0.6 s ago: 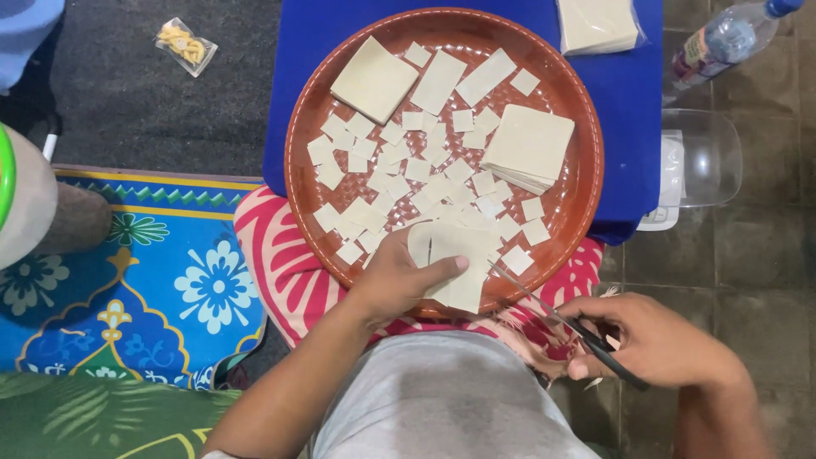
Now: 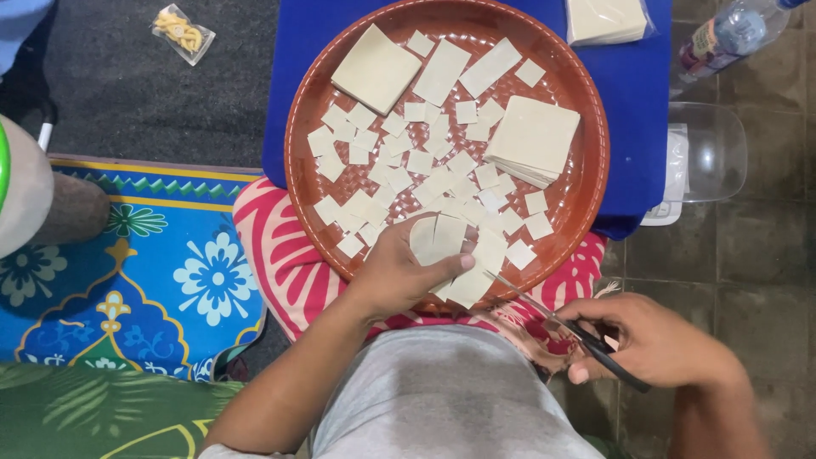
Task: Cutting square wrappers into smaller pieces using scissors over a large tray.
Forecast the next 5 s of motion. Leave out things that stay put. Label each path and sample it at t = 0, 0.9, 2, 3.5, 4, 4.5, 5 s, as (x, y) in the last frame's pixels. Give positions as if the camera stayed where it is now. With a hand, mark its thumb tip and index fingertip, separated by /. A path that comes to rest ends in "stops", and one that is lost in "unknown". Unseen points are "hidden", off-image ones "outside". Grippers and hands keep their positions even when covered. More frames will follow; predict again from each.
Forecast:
black-handled scissors: (567, 326) (559, 324) (561, 325) (557, 320) (566, 309) (542, 228) (591, 219)
cream wrapper sheet cut into strips: (453, 259) (456, 268) (454, 271) (458, 267) (454, 260) (465, 259) (467, 268)
left hand: (468, 266)/(470, 235) (462, 282)/(474, 242) (460, 281)/(473, 244) (461, 279)/(472, 242) (463, 267)/(471, 232) (486, 253)/(484, 225) (487, 244)/(497, 234)
right hand: (570, 382)/(566, 347) (565, 380)/(552, 333) (568, 388)/(551, 332) (562, 366)/(553, 319) (558, 349)/(547, 310) (507, 266)/(525, 230) (522, 235)/(556, 208)

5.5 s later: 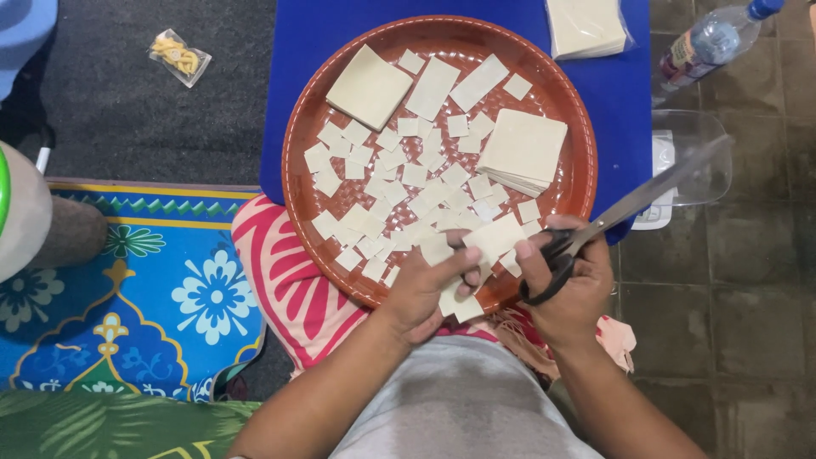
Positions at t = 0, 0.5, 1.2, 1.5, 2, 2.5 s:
black-handled scissors: (589, 231) (505, 327) (512, 318) (511, 313) (511, 313) (506, 305)
cream wrapper sheet cut into strips: (467, 259) (430, 222) (450, 242) (452, 243) (452, 243) (445, 240)
left hand: (474, 256)/(477, 239) (430, 213)/(441, 202) (458, 239)/(462, 229) (460, 244)/(466, 236) (458, 242)/(464, 234) (458, 235)/(464, 228)
right hand: (517, 246)/(553, 222) (491, 375)/(485, 328) (499, 363)/(491, 320) (498, 361)/(491, 321) (497, 359)/(490, 320) (492, 346)/(489, 316)

